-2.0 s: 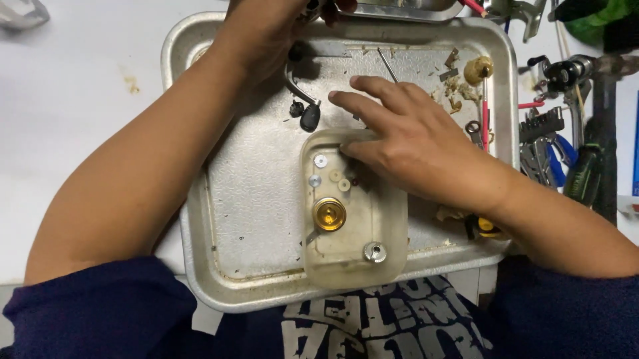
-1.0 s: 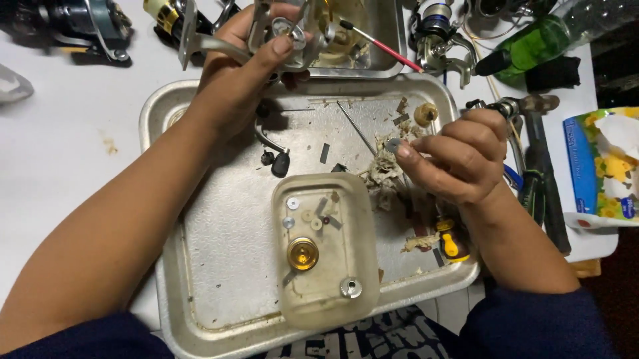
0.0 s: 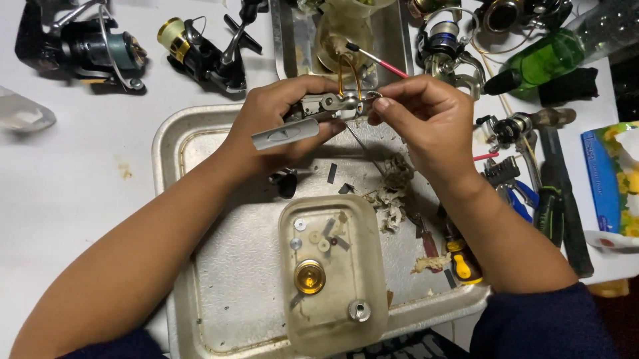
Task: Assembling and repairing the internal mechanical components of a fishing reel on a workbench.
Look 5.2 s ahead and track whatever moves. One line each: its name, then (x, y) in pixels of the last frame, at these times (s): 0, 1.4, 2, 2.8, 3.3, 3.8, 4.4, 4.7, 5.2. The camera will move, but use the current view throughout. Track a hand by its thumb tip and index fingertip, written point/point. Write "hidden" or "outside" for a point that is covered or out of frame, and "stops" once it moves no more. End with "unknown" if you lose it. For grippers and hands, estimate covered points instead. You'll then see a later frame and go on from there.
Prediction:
silver spinning reel with gold bail: (329, 106) (338, 123) (341, 123) (333, 103) (323, 101) (326, 110) (311, 99) (312, 100) (316, 101)
small red-handled brush: (446, 176) (446, 176) (446, 176) (446, 176) (446, 176) (446, 176) (446, 176) (451, 160) (485, 148)
small dark red bushing: (333, 240) (333, 240) (333, 240) (354, 216) (370, 197) hidden hidden hidden hidden
left hand: (337, 125)/(340, 88) (343, 141)/(347, 103) (347, 145)/(349, 96) (337, 115)/(334, 112) (339, 121)/(335, 75) (334, 125)/(335, 83) (320, 112)/(322, 77) (319, 114)/(322, 78) (327, 115)/(329, 76)
right hand: (375, 101)/(381, 88) (359, 131)/(376, 87) (362, 135)/(390, 78) (338, 232)/(355, 240) (376, 201)/(380, 202) (434, 121)/(431, 114) (464, 156)/(463, 152) (446, 164)/(465, 180) (474, 155)/(473, 160)

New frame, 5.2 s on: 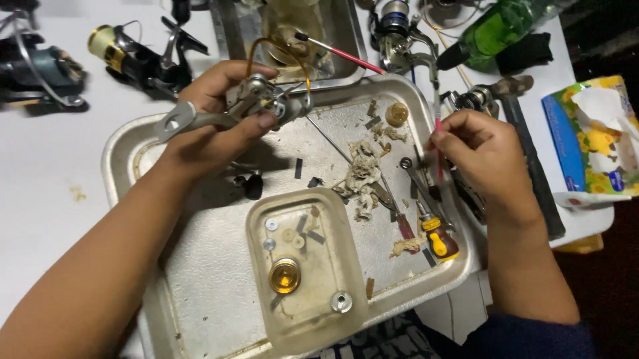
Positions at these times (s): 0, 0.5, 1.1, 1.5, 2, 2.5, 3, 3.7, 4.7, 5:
silver spinning reel with gold bail: (260, 102) (272, 102) (271, 102) (271, 102) (271, 105) (251, 120) (256, 122) (260, 118) (251, 103) (251, 102)
small red-handled brush: (438, 130) (338, 132) (334, 120) (327, 126) (336, 127) (332, 109) (300, 123) (388, 80) (416, 131) (411, 137)
left hand: (273, 115)/(270, 74) (276, 118)/(271, 74) (279, 121)/(275, 74) (282, 122)/(275, 76) (281, 122)/(274, 73) (252, 122)/(272, 61) (254, 126)/(274, 62) (255, 121)/(268, 56) (248, 110)/(252, 48) (249, 110)/(254, 48)
right hand: (433, 138)/(431, 143) (354, 132)/(355, 132) (357, 119)/(359, 121) (353, 125)/(354, 126) (362, 119)/(366, 128) (361, 101)/(369, 103) (334, 119)/(344, 117) (406, 74)/(422, 73) (423, 142)/(422, 138) (418, 150)/(420, 143)

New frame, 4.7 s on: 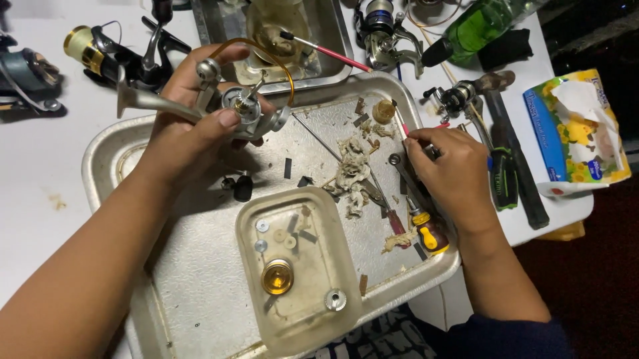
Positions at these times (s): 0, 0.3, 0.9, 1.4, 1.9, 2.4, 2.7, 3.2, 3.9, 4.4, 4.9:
silver spinning reel with gold bail: (240, 107) (240, 107) (236, 105) (236, 105) (253, 108) (253, 111) (254, 111) (258, 116) (256, 123) (254, 124) (240, 117)
small red-handled brush: (405, 131) (400, 138) (387, 180) stops
small dark red bushing: hidden hidden hidden (337, 108) (288, 89) (286, 96) (276, 106) (280, 117) (281, 124) (284, 124) (264, 116)
left hand: (236, 115)/(238, 51) (238, 114)/(240, 51) (236, 109)/(235, 51) (241, 108)/(241, 56) (254, 119)/(250, 62) (259, 126)/(256, 68) (260, 127)/(256, 68) (270, 136)/(266, 78) (271, 141)/(268, 82) (265, 143)/(265, 82) (254, 131)/(248, 71)
right hand: (412, 140)/(411, 137) (408, 148)/(409, 141) (360, 138)/(341, 140) (341, 105)/(329, 81) (292, 93)/(293, 64) (291, 98)/(286, 85) (279, 107)/(276, 94) (285, 116)/(285, 109) (285, 123)/(289, 117) (284, 127)/(290, 118) (422, 94)/(430, 94)

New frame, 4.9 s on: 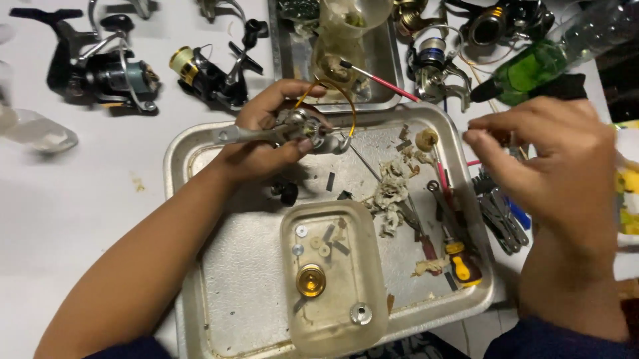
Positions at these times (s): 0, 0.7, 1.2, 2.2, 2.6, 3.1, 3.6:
silver spinning reel with gold bail: (303, 130) (301, 130) (304, 131) (310, 133) (311, 135) (310, 142) (289, 106)
small red-handled brush: (442, 172) (442, 167) (445, 157) (360, 165) (356, 167) (390, 140) (446, 162)
small dark red bushing: (323, 131) (317, 130) (320, 130) (326, 133) (327, 134) (324, 139) (298, 94)
left hand: (312, 143)/(315, 92) (303, 142)/(309, 94) (308, 141)/(313, 92) (314, 145)/(319, 95) (318, 147)/(319, 95) (311, 146)/(322, 94) (290, 108)/(293, 67)
right hand: (471, 126)/(479, 126) (436, 169)/(452, 174) (443, 155)/(444, 153) (372, 148)/(378, 157) (372, 151)/(381, 160) (404, 122)/(418, 132) (448, 161)/(447, 156)

